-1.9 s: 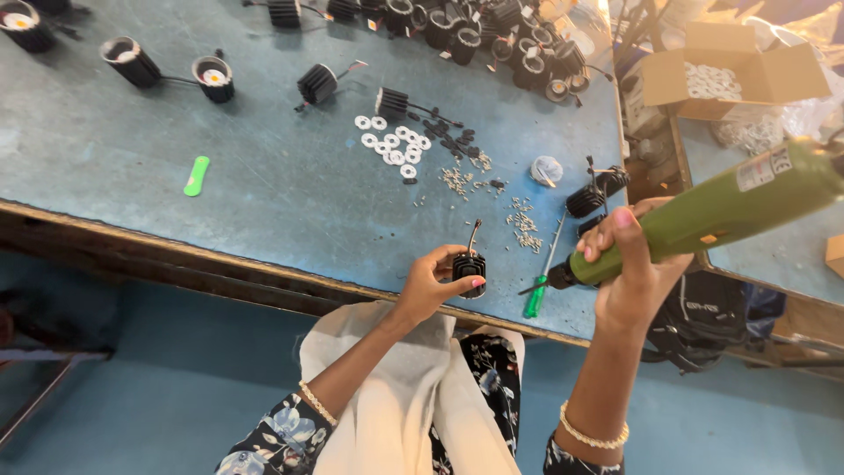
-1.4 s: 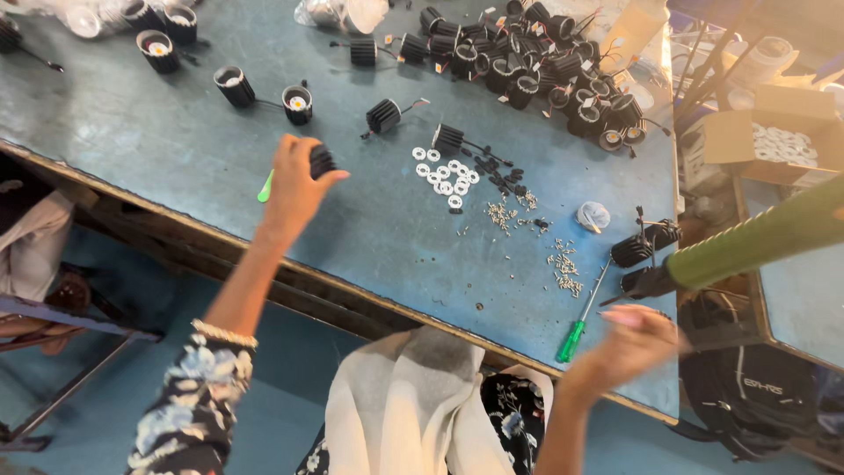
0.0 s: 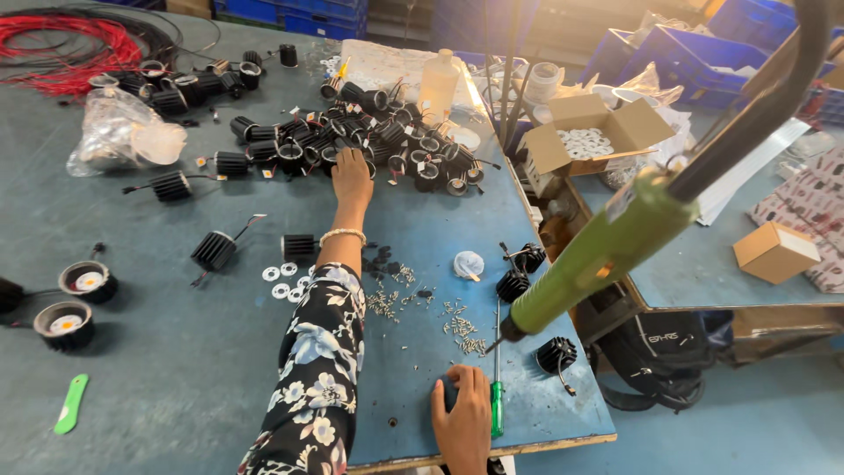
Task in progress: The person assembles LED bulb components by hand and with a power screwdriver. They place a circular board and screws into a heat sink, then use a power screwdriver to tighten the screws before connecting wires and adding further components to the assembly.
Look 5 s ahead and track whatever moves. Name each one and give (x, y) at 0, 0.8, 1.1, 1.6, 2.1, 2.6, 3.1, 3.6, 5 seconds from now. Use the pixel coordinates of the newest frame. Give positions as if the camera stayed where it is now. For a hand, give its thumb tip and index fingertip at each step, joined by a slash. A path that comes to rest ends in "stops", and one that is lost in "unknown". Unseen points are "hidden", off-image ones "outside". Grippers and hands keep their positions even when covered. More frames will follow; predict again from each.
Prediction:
black finned heat sink with LED: (351, 161) (355, 434) (364, 448) (319, 417) outside outside outside (416, 446) (404, 421)
left hand: (369, 176)/(358, 152) (338, 416)/(356, 392) (340, 432)/(375, 418) (324, 414)/(328, 395) outside/(414, 451) outside/(430, 455) outside/(426, 455) (446, 458)/(414, 420) outside
right hand: (439, 384)/(450, 375) (372, 465)/(378, 463) outside outside outside/(400, 461) outside outside/(432, 473) (440, 444)/(429, 429) (426, 411)/(419, 396)

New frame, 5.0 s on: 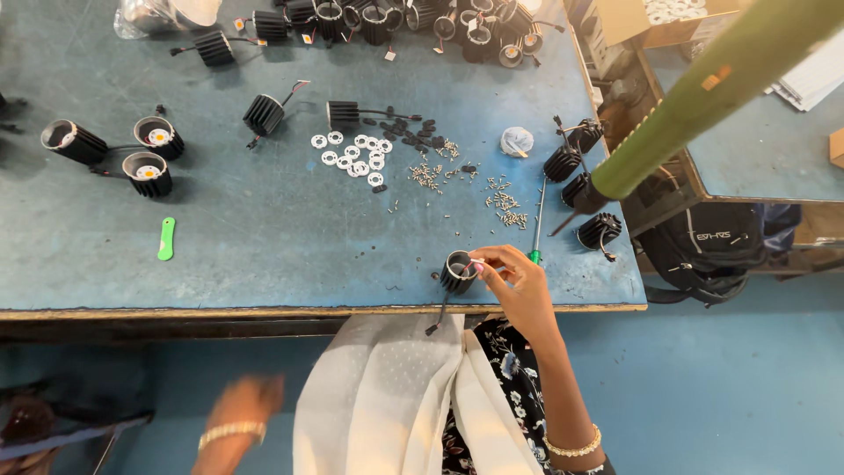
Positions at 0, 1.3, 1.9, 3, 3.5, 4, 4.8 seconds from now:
left hand: (289, 379)/(277, 399) (239, 400)/(242, 404) (437, 268)/(443, 234) (453, 259)/(454, 246) (450, 258)/(451, 253) (454, 260)/(452, 257) (457, 264)/(456, 268)
right hand: (478, 264)/(472, 254) (475, 267)/(470, 255) (469, 263)/(458, 253) (464, 260)/(462, 247) (472, 258)/(464, 247) (470, 260)/(467, 256) (370, 184)/(381, 174)

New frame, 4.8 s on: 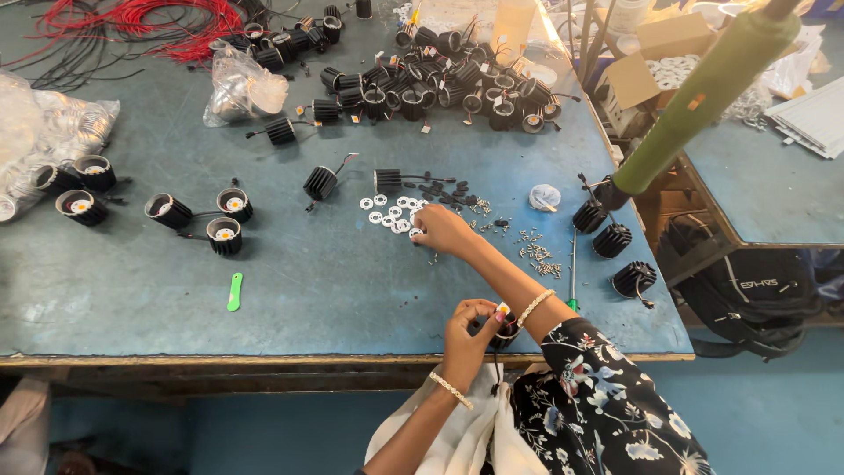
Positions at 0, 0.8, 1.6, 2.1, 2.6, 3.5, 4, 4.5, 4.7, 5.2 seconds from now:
white plastic LED holder ring: (415, 234) (516, 315) (521, 316) stops
left hand: (501, 315)/(499, 319) (509, 326)/(510, 319) (505, 330)/(509, 320) (510, 330)/(506, 324) (509, 327)/(506, 324) (513, 325)/(508, 317) (513, 329)/(512, 316) (512, 329)/(514, 315) (515, 328)/(515, 316) (514, 322)/(509, 319)
right hand: (413, 241)/(423, 231) (513, 326)/(517, 305) (519, 331)/(520, 309) (518, 335)/(517, 315) (524, 328)/(519, 321) (522, 330)/(517, 320) (523, 331)/(517, 318) (524, 324)/(522, 319) stops

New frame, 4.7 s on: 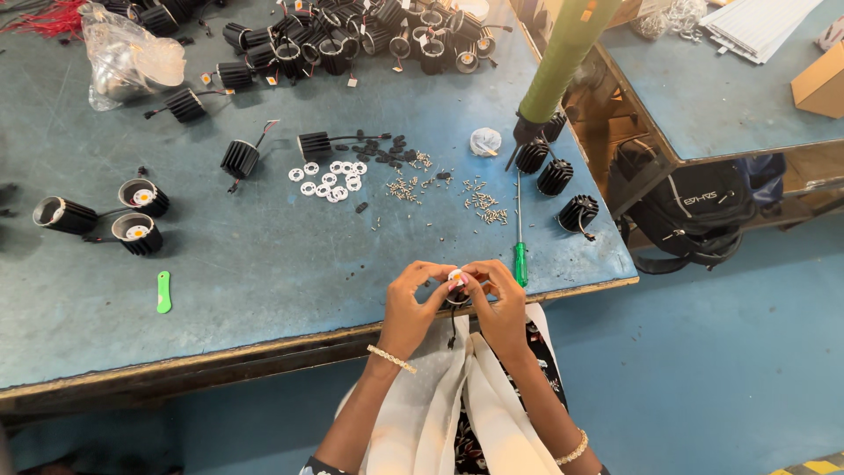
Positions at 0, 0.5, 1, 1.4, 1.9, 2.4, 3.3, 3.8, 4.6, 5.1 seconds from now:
black finned heat sink with LED: (456, 292) (456, 293) (453, 293) (455, 292) (459, 292) (457, 295) (455, 286) (443, 274) stops
white plastic LED holder ring: (456, 276) (456, 276) (453, 276) (457, 278) (459, 280) (457, 282) (454, 276) (443, 260) stops
left hand: (454, 283)/(454, 271) (453, 277)/(450, 275) (448, 277)/(448, 271) (453, 279)/(454, 274) (455, 286)/(450, 273) (450, 283)/(448, 279) (445, 278)/(434, 261) (438, 264)/(426, 244) (440, 261)/(440, 257) (441, 262)/(441, 258)
right hand: (466, 277)/(465, 270) (464, 277)/(462, 273) (464, 283)/(461, 278) (466, 283)/(466, 280) (469, 281)/(469, 278) (466, 283)/(466, 281) (442, 306)/(453, 262) (452, 260)/(447, 250) (493, 176)/(497, 156) (493, 141)/(490, 141)

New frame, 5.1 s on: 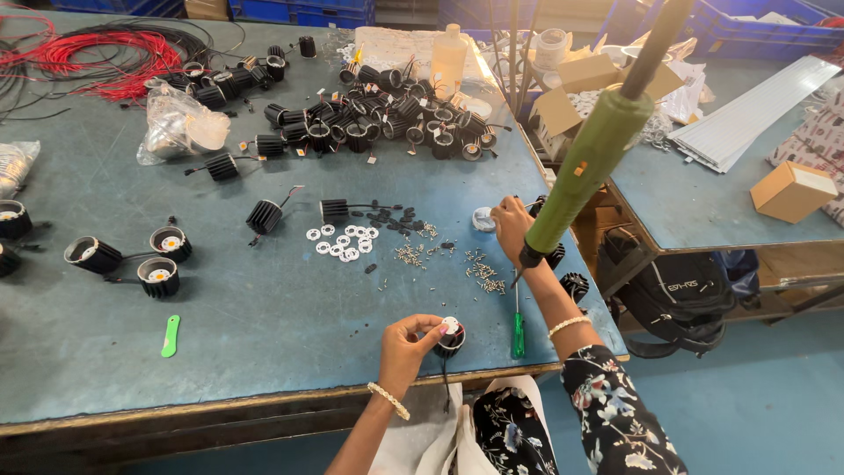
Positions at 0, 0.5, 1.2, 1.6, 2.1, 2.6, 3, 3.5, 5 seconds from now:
small white paste applicator stick: (489, 218) (483, 217) (497, 219) (498, 215) (499, 224) (502, 214) (498, 242) (484, 325) (464, 339)
right hand: (495, 217)/(493, 217) (492, 226)/(484, 215) (505, 208)/(504, 208) (509, 208)/(508, 210) (514, 215)/(509, 216) (517, 209)/(516, 208) (517, 243)/(514, 243) (510, 339)/(507, 328) (484, 359)/(477, 344)

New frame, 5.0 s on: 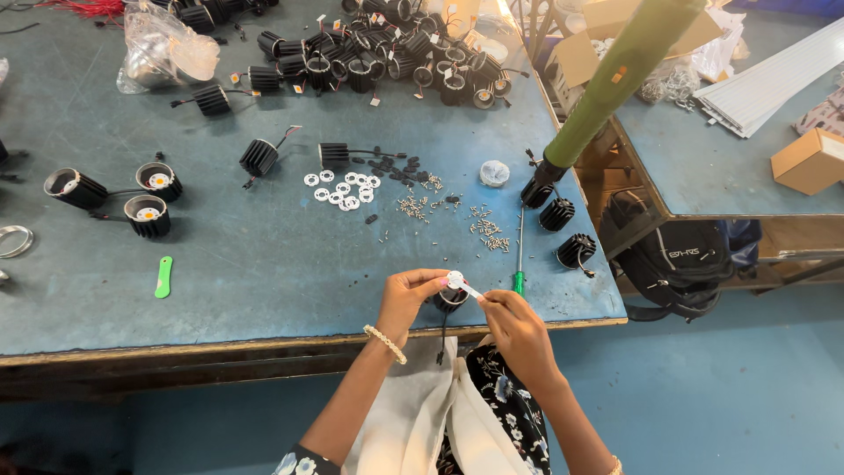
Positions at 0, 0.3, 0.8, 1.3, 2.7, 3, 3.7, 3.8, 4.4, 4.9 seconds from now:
small white paste applicator stick: (471, 290) (476, 287) (475, 286) (472, 296) (498, 254) (510, 187) (498, 181) stops
left hand: (444, 280)/(450, 275) (446, 282)/(451, 277) (445, 282)/(451, 278) (446, 282)/(451, 277) (447, 282)/(452, 277) (445, 282)/(451, 277) (445, 282)/(450, 275) (446, 283)/(451, 276) (448, 292)/(451, 280) (449, 299)/(454, 279)
right hand: (485, 312)/(480, 298) (492, 296)/(490, 290) (488, 298)/(492, 291) (483, 311)/(485, 305) (514, 268)/(510, 269) (520, 199)/(519, 203) (541, 257)/(537, 251) (520, 279)/(515, 269) (471, 289)/(465, 279) (472, 292)/(466, 285)

